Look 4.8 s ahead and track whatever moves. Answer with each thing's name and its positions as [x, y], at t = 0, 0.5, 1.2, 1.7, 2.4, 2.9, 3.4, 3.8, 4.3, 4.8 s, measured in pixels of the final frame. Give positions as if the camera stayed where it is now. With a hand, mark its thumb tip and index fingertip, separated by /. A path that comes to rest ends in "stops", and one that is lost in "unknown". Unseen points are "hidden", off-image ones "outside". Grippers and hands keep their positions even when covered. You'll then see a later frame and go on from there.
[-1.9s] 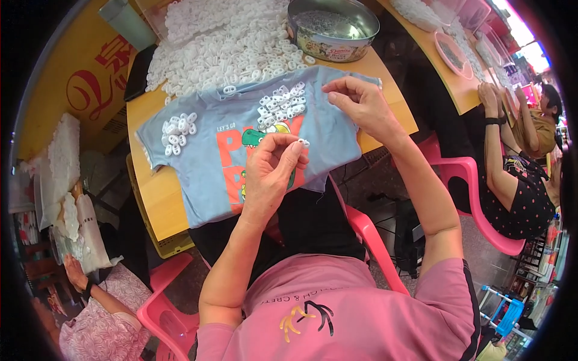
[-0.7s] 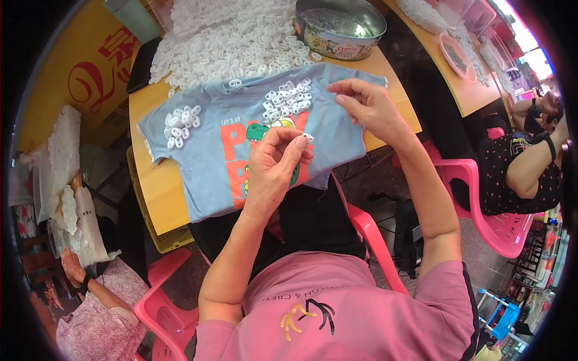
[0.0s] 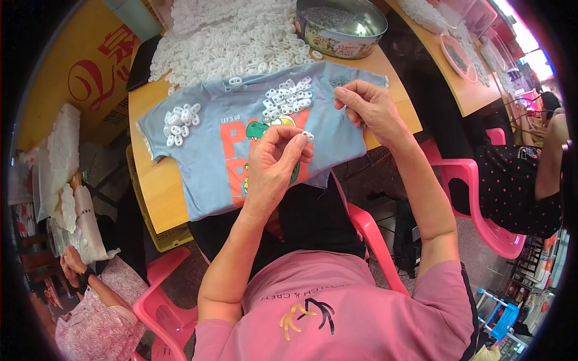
white plastic cord-lock plunger: [308, 135] [302, 134] [302, 135] [302, 135] [303, 136] [305, 134] [308, 132] [310, 131] [313, 124] [303, 123]
right hand: [338, 91]/[338, 101] [323, 121]/[313, 121] [338, 105]/[329, 98] [347, 101]/[340, 91] [362, 88]/[350, 83] [354, 96]/[347, 92] [346, 95]/[344, 95] [343, 94]/[335, 93] [345, 96]/[335, 87] [344, 101]/[331, 86]

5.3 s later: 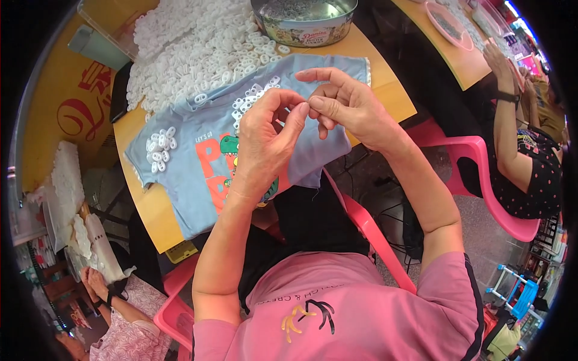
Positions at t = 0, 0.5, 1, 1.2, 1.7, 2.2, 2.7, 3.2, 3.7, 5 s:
white plastic cord-lock plunger: [271, 132] [271, 132] [271, 132] [271, 132] [270, 135] [268, 138] [256, 154] [256, 159] [255, 148] [256, 159]
tiny metal spring: hidden hidden hidden hidden hidden hidden [266, 146] [264, 150] [257, 146] [260, 159]
left hand: [305, 106]/[301, 105] [300, 97]/[298, 104] [266, 98]/[267, 100] [258, 127]/[255, 123] [276, 134]/[269, 128] [268, 143]/[266, 135] [253, 161]/[255, 154] [255, 166]/[256, 161] [255, 156]/[257, 153] [254, 164]/[258, 163]
right hand: [314, 99]/[299, 79] [317, 103]/[303, 75] [335, 93]/[323, 84] [330, 104]/[323, 96] [318, 119]/[313, 116] [279, 132]/[274, 127] [272, 145]/[267, 142] [271, 148]/[266, 148] [264, 146]/[265, 145] [269, 161]/[271, 159]

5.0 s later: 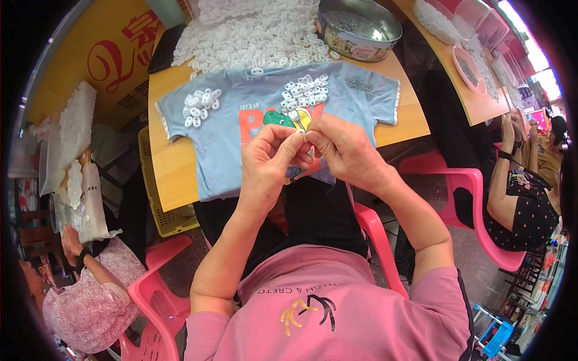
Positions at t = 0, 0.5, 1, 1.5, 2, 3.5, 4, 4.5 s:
white plastic cord-lock plunger: [302, 133] [302, 140] [224, 146] [198, 166] [211, 155] [265, 155] [269, 152] [276, 149]
white oval cord-lock shell: [217, 93] [217, 93] [217, 93] [223, 104] [231, 117] [279, 140] [287, 144] [289, 144]
left hand: [300, 135]/[301, 137] [301, 144]/[300, 145] [222, 150]/[226, 149] [195, 171]/[199, 169] [207, 161]/[212, 157] [259, 160]/[264, 153] [263, 158]/[266, 152] [271, 155]/[275, 151]
right hand: [313, 137]/[314, 136] [314, 146]/[314, 144] [261, 121]/[260, 116] [218, 102]/[228, 96] [236, 112]/[235, 108] [288, 140]/[275, 126] [297, 139]/[285, 124] [301, 140]/[296, 133]

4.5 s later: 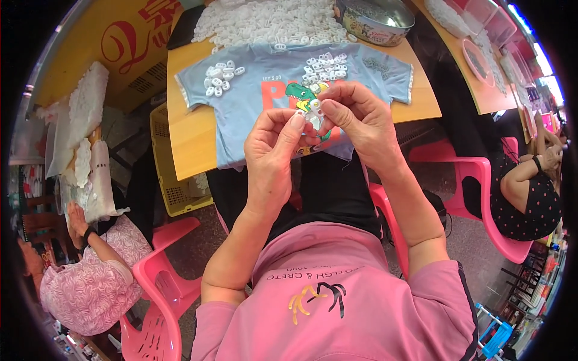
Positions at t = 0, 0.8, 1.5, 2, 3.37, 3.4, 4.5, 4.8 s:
white oval cord-lock shell: [315, 106] [308, 104] [303, 106] [296, 119] hidden hidden hidden hidden
white plastic cord-lock plunger: hidden hidden hidden hidden hidden hidden [340, 82] [346, 115]
left hand: [297, 116]/[300, 114] [295, 114]/[299, 114] [298, 115]/[301, 115] [282, 124]/[300, 105] [137, 159]/[135, 142] [134, 162]/[131, 147] [305, 108]/[313, 102] [341, 107]/[350, 107]
right hand: [326, 104]/[321, 98] [320, 107]/[316, 95] [315, 114]/[309, 102] [310, 117]/[304, 81] [352, 92]/[347, 83] [362, 86]/[358, 78] [353, 86]/[348, 78] [361, 119]/[352, 111]

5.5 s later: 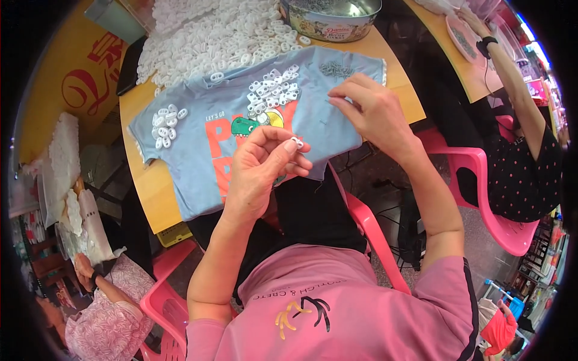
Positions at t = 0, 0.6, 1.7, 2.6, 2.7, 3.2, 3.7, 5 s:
white plastic cord-lock plunger: [297, 143] [284, 134] [281, 145] [275, 129] [274, 133] [268, 147] [283, 159] [200, 160]
tiny metal spring: hidden hidden [290, 142] [282, 145] [281, 146] [276, 148] [290, 159] hidden
left hand: [293, 142]/[294, 139] [280, 133]/[279, 130] [280, 149]/[279, 143] [270, 144]/[269, 134] [269, 148]/[269, 139] [263, 153]/[266, 151] [279, 164]/[279, 164] [197, 165]/[202, 162]
right hand: [340, 100]/[338, 95] [323, 101]/[311, 87] [296, 131]/[290, 132] [288, 118]/[284, 123] [284, 123]/[281, 128] [287, 146]/[288, 137] [295, 159]/[301, 153] [192, 106]/[195, 99]

